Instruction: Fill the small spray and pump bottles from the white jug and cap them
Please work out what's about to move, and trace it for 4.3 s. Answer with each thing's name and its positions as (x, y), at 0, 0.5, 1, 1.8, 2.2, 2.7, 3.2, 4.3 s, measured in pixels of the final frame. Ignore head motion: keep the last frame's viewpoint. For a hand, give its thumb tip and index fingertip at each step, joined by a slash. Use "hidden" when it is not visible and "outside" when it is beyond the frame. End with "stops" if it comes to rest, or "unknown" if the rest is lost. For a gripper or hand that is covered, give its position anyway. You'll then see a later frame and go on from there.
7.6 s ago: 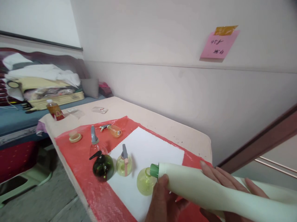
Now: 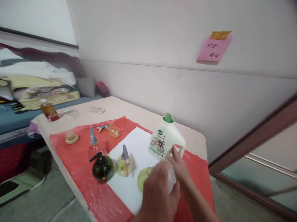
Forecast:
clear yellow spray bottle body: (144, 179) (144, 179) (144, 179) (157, 178) (165, 180) (167, 184) (170, 187) (173, 187)
grey and green trigger spray head: hidden outside (189, 191) (248, 207) (181, 180) (187, 180) (186, 176) (189, 168)
left hand: (171, 182)/(171, 166) (147, 174)/(156, 160) (148, 183)/(150, 155) (159, 189)/(162, 174) (172, 186)/(171, 175) (165, 198)/(166, 179) (171, 202)/(171, 182) (177, 206)/(173, 182)
right hand: (169, 151)/(170, 147) outside (187, 192)/(181, 182) (227, 192)/(239, 181) (176, 179)/(177, 166) (183, 179)/(180, 166) (186, 179)/(188, 167) (188, 176)/(198, 167)

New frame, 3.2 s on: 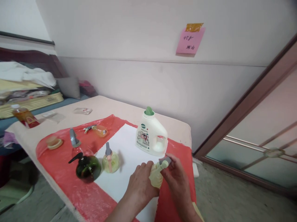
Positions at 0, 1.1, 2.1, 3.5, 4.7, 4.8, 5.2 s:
clear yellow spray bottle body: (156, 176) (158, 175) (164, 179) (163, 176) (160, 176) (158, 175) (180, 164)
grey and green trigger spray head: (164, 163) (166, 156) (178, 155) (174, 152) (171, 157) (169, 157) (200, 149)
left hand: (153, 189)/(154, 172) (158, 192)/(155, 171) (170, 195)/(166, 167) (163, 183)/(163, 157) (159, 177)/(156, 160) (155, 175)/(155, 159) (155, 179)/(153, 160)
right hand: (163, 166)/(166, 156) (164, 163)/(174, 154) (172, 163)/(169, 158) (171, 163)/(167, 157) (164, 163)/(164, 161) (161, 163)/(162, 160) (187, 152)/(188, 150)

